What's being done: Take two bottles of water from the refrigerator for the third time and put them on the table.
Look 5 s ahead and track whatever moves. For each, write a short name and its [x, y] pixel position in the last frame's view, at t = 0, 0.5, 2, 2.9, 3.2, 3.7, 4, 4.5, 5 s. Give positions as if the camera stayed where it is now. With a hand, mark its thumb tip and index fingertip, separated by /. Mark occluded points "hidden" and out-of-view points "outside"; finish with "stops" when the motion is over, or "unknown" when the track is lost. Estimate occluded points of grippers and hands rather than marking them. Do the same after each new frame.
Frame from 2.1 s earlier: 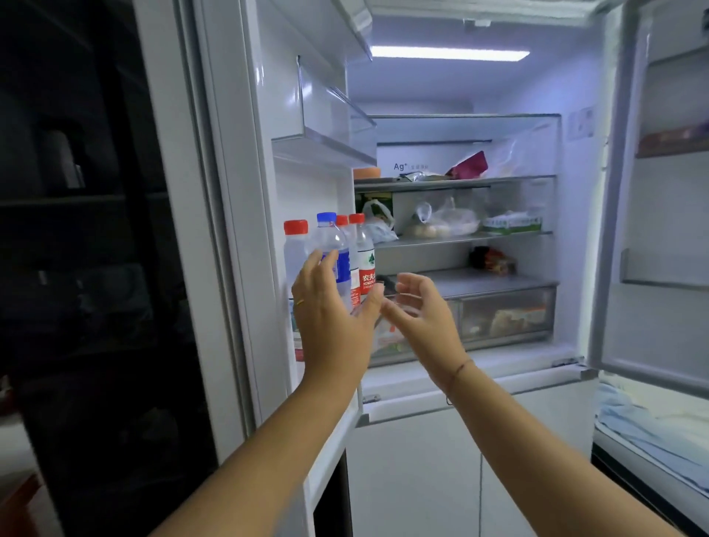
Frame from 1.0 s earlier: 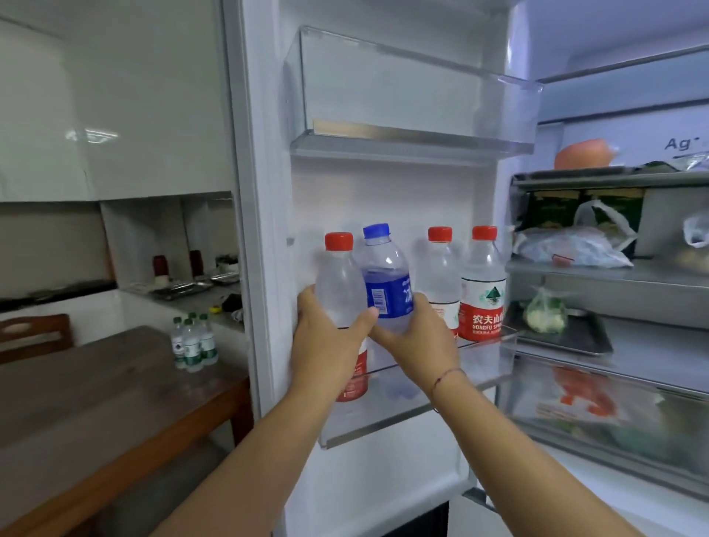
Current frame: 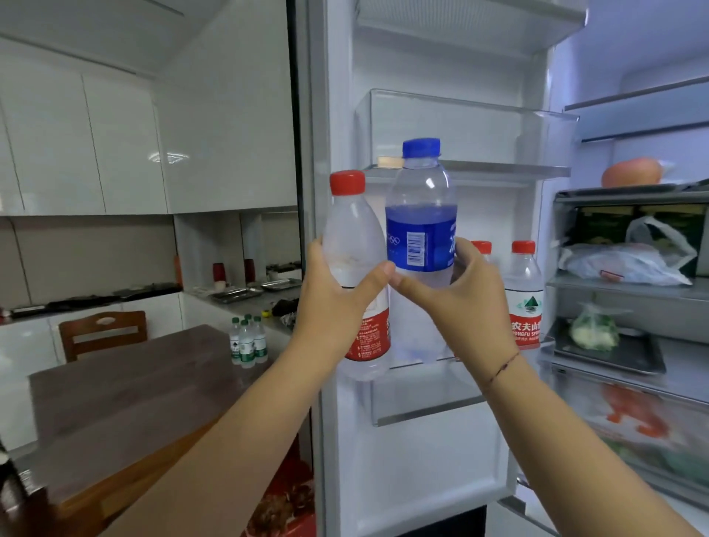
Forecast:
red-capped water bottle: [358, 277] [153, 352] [202, 345] [245, 339] [250, 341] [257, 347] stops
blue-capped water bottle: [421, 249] [195, 334] [220, 339] [262, 330] [267, 333] [271, 340] stops
left hand: [386, 260]/[346, 232] [163, 342]/[147, 301] [209, 337]/[199, 327] [252, 332]/[242, 325] [255, 335]/[248, 329] [261, 341]/[253, 335] [261, 341]/[253, 335] [259, 344]/[249, 340] [246, 349]/[238, 342]
right hand: [394, 266]/[427, 228] [165, 352]/[216, 307] [208, 345]/[223, 334] [253, 335]/[262, 326] [257, 337]/[269, 330] [262, 345]/[271, 340] [263, 347]/[272, 342] [264, 345]/[279, 337] [257, 345]/[274, 335]

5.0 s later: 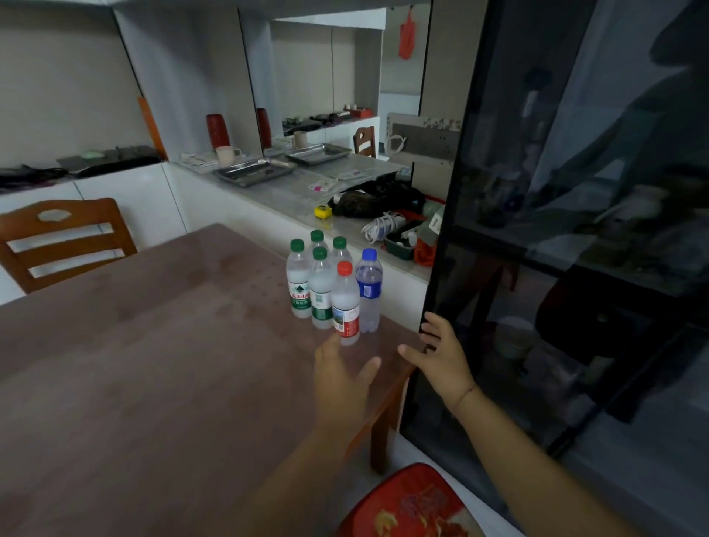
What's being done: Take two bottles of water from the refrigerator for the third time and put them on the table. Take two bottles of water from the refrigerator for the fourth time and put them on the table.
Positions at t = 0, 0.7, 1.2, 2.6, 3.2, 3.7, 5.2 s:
left hand: [378, 360]/[347, 333] outside/[400, 529] unknown
right hand: [399, 346]/[424, 312] outside unknown

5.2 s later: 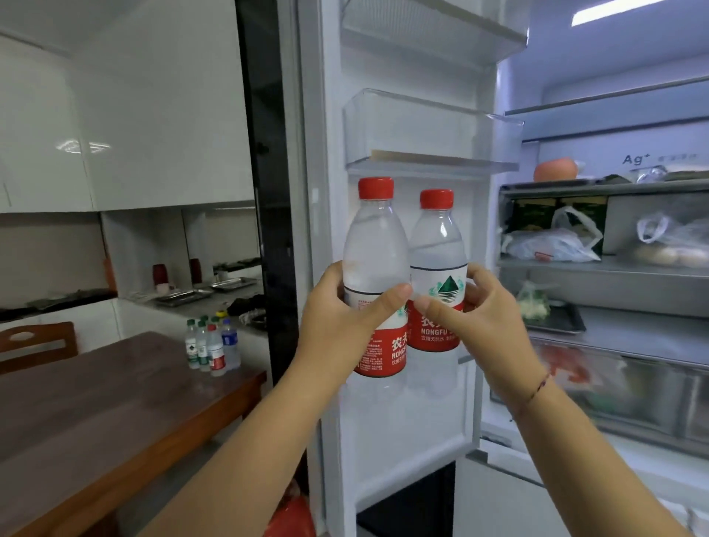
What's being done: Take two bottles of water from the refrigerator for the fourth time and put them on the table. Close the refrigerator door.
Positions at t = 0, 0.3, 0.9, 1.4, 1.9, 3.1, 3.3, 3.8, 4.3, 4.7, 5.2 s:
red-capped water bottle: [377, 286] [233, 358] [112, 421] [143, 392] [179, 366] [230, 363] [231, 366] stops
red-capped water bottle: [435, 286] [296, 362] [171, 406] [192, 375] [216, 355] [246, 344] [246, 346] stops
left hand: [404, 285]/[376, 264] [236, 364]/[221, 334] [107, 414]/[87, 398] [146, 377]/[126, 369] [178, 353]/[165, 344] [229, 345]/[221, 342] [231, 348]/[222, 343] [235, 350]/[223, 345] [238, 350]/[223, 351] [249, 345]/[240, 346] [261, 343]/[259, 335]
right hand: [417, 306]/[435, 272] [254, 380]/[298, 340] [133, 414]/[171, 377] [165, 378]/[193, 354] [195, 354]/[217, 339] [234, 342]/[244, 331] [234, 344]/[244, 334] [234, 347]/[245, 338] [242, 345]/[260, 333] [256, 342]/[277, 330] [266, 335]/[291, 324]

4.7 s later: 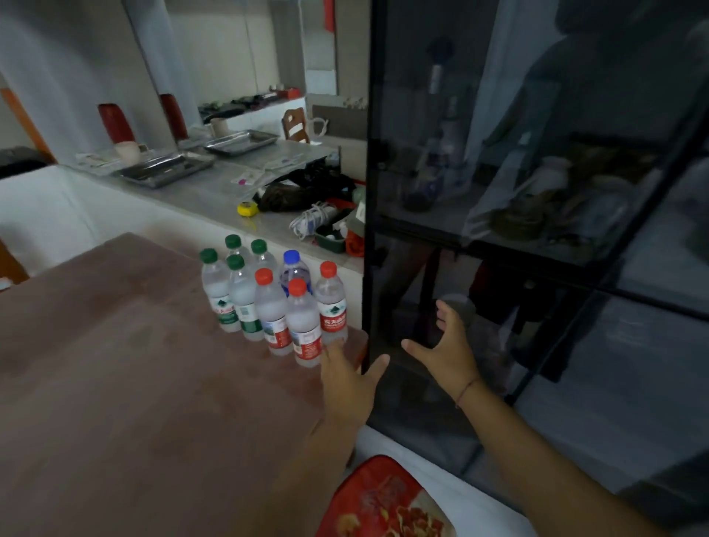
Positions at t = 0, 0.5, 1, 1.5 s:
left hand: [388, 352]/[350, 335] [491, 412]/[438, 351] outside unknown
right hand: [401, 340]/[436, 300] [550, 423]/[640, 387] unknown

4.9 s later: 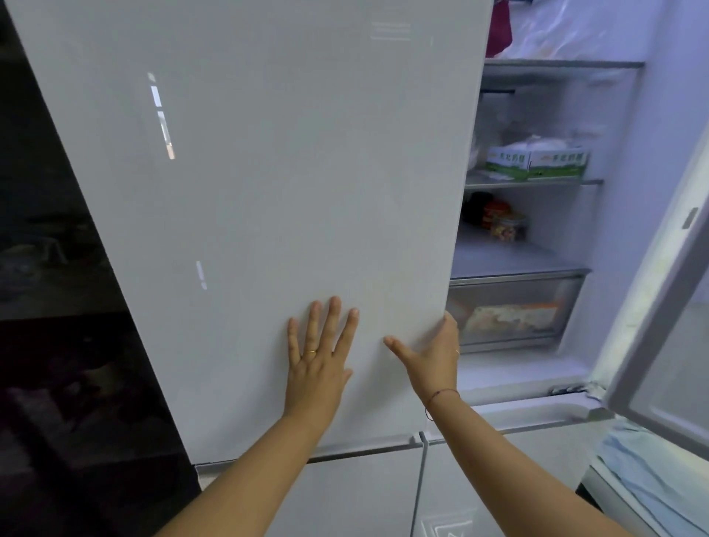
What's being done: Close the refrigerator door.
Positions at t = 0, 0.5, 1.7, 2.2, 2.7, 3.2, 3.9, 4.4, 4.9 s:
white refrigerator door: [277, 199] [310, 211] [356, 175] stops
white refrigerator door: [670, 332] [670, 332] [670, 332] outside outside outside [596, 179] [570, 191] [573, 198]
left hand: [346, 377]/[345, 309] [434, 398]/[415, 332] outside outside outside outside [522, 348]/[484, 283] [433, 327]/[422, 268] [431, 324]/[423, 267]
right hand: [384, 335]/[431, 306] [458, 358]/[508, 325] outside outside outside outside [503, 357]/[569, 301] [457, 325]/[499, 274] [452, 325]/[496, 273]

